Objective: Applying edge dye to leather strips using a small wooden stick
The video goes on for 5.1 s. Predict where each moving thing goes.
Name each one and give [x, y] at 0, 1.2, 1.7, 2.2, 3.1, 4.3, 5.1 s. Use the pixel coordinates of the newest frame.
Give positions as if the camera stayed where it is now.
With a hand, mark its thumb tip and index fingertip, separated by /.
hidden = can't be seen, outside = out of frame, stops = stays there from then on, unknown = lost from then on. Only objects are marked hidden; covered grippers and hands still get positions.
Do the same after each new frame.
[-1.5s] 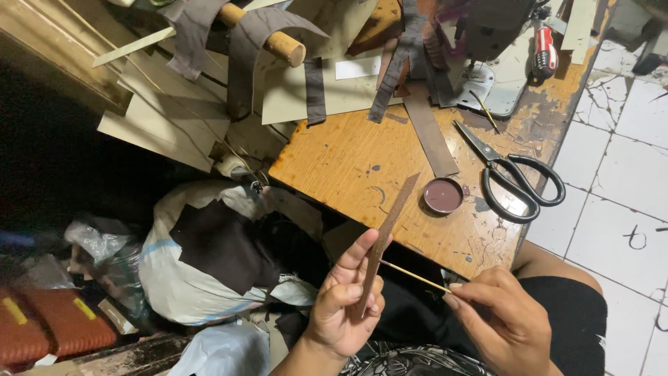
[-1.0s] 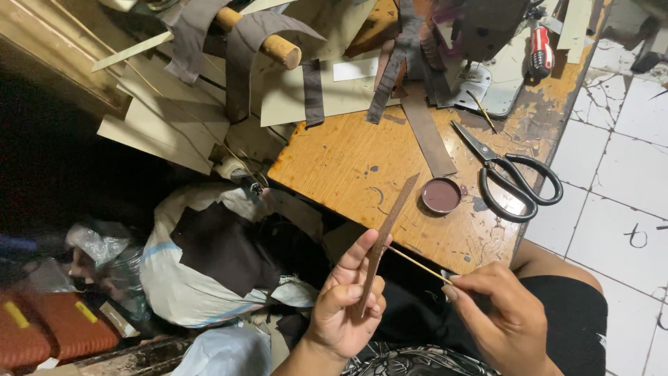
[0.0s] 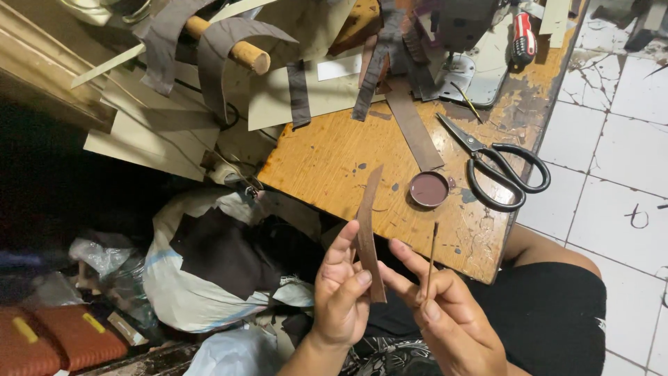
brown textured leather strip: [365, 235] [329, 240] [327, 236] [347, 237] [348, 249] [363, 261] [366, 266]
thin wooden dye stick: [432, 261] [556, 236] [558, 243] [479, 220] [463, 207] [409, 275] [412, 264]
left hand: [366, 275]/[356, 226] [326, 253]/[327, 248] [325, 251]/[326, 244] [342, 254]/[340, 225] [340, 253]/[343, 218] [361, 271]/[366, 226] [360, 275]/[368, 230]
right hand: [427, 300]/[422, 310] [534, 259]/[535, 265] [535, 269]/[538, 270] [505, 248]/[508, 244] [494, 225]/[497, 226] [443, 295]/[448, 276] [449, 285]/[452, 272]

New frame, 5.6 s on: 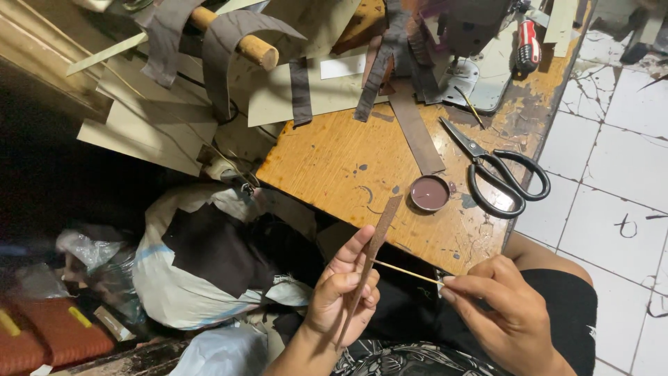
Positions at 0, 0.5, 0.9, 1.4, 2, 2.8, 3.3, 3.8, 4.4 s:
brown textured leather strip: [367, 268] [360, 267] [358, 266] [362, 272] [366, 285] [366, 287] [366, 288] [364, 291] [360, 286]
thin wooden dye stick: [408, 273] [460, 208] [458, 213] [465, 214] [424, 264] [420, 266] [419, 266] [418, 269] [462, 210]
left hand: [364, 279]/[371, 230] [353, 260]/[357, 227] [352, 261]/[357, 227] [357, 260]/[360, 229] [365, 272]/[372, 234] [366, 275]/[374, 238] [366, 277]/[374, 237] [367, 283]/[378, 238] [361, 265]/[367, 231]
right hand: [445, 294]/[447, 279] [487, 229]/[491, 224] [482, 231]/[486, 227] [499, 239]/[501, 235] [461, 286]/[465, 271] [450, 286]/[454, 273] [451, 289]/[455, 276] [450, 288]/[455, 276] [489, 231]/[491, 226]

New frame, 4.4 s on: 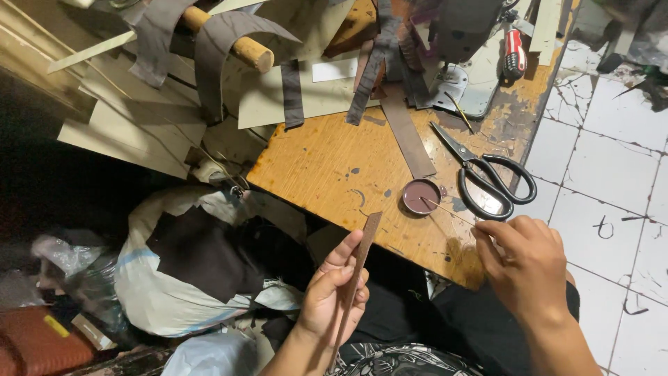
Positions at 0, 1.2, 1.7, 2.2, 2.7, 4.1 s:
thin wooden dye stick: [452, 213] [419, 259] [410, 270] [422, 251] stops
left hand: [353, 269]/[359, 234] [355, 283]/[364, 241] [355, 284]/[365, 243] stops
right hand: [478, 234]/[480, 229] [451, 282]/[458, 271] [445, 291]/[448, 278] [452, 276]/[456, 268] stops

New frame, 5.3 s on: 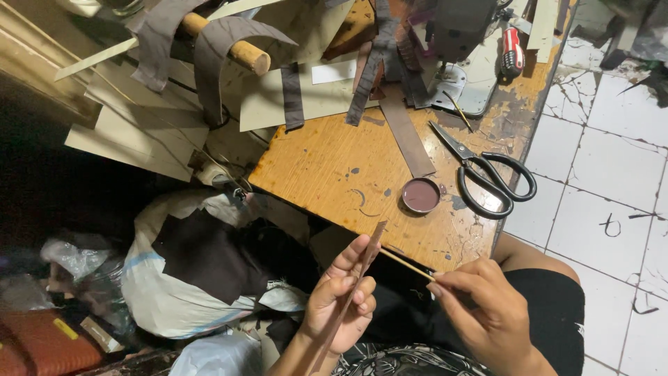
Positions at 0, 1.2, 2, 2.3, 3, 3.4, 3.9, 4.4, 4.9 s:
brown textured leather strip: [348, 297] [343, 285] [314, 242] [323, 213] [324, 221] [317, 221] [317, 219] [345, 222] [358, 228]
thin wooden dye stick: [408, 265] [416, 259] [447, 240] [446, 241] [459, 258] [561, 217] [534, 223] [460, 266] [365, 320]
left hand: [355, 282]/[365, 240] [345, 265]/[345, 232] [296, 252]/[308, 246] [317, 254]/[323, 233] [346, 257]/[332, 233] [344, 259]/[332, 238] [343, 257]/[325, 231] [368, 263]/[351, 234] [379, 273]/[369, 246]
right hand: [432, 290]/[436, 280] [436, 290]/[438, 284] [462, 275]/[467, 269] [461, 275]/[463, 268] [460, 285]/[455, 284] [536, 257]/[535, 254] [518, 260]/[515, 262] [468, 301]/[464, 301] [395, 313]/[394, 314]

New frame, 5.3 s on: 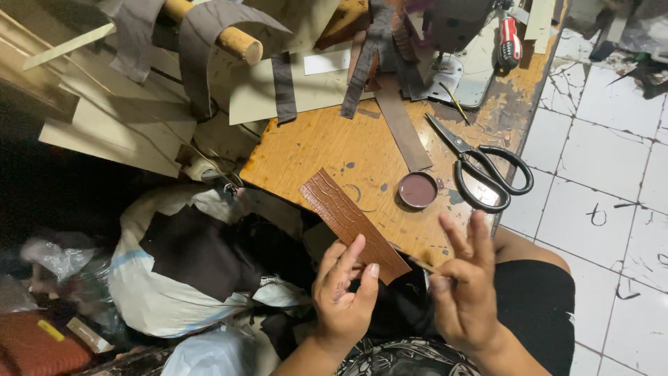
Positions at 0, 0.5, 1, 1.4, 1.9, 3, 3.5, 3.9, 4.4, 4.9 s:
brown textured leather strip: [353, 226] [345, 224] [341, 221] [339, 234] [312, 246] [318, 240] [336, 251] [342, 253] [347, 253] [350, 253]
thin wooden dye stick: [420, 264] [537, 240] [573, 235] [453, 221] [444, 211] [449, 214] [387, 261] [384, 267] [391, 254] [393, 254]
left hand: [372, 269]/[359, 241] [366, 269]/[350, 238] [363, 264]/[340, 232] [347, 258]/[350, 244] [327, 265]/[327, 247] [340, 263]/[330, 237] [332, 267]/[332, 236] [337, 268]/[338, 238] [342, 269]/[344, 239] [344, 269]/[346, 238]
right hand: [438, 276]/[431, 281] [522, 255]/[522, 261] [546, 276]/[544, 273] [478, 250]/[483, 248] [467, 227]/[470, 227] [481, 238]/[481, 229] [424, 281]/[425, 265] [421, 283]/[420, 269] [427, 274]/[426, 258] [430, 275]/[426, 260]

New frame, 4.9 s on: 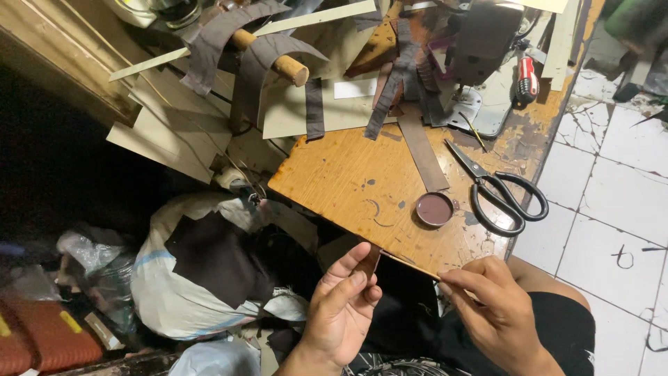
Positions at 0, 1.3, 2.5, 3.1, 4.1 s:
brown textured leather strip: [369, 262] [370, 266] [292, 234] [313, 239] [296, 227]
thin wooden dye stick: [411, 265] [406, 291] [452, 244] [461, 241] [450, 254]
left hand: [363, 276]/[366, 249] [364, 280]/[367, 252] [311, 260]/[296, 245] [327, 266]/[311, 237] [310, 257]/[286, 227]
right hand: [446, 288]/[442, 272] [443, 301]/[441, 295] [459, 271]/[463, 264] [470, 268]/[472, 263] [468, 282]/[468, 277]

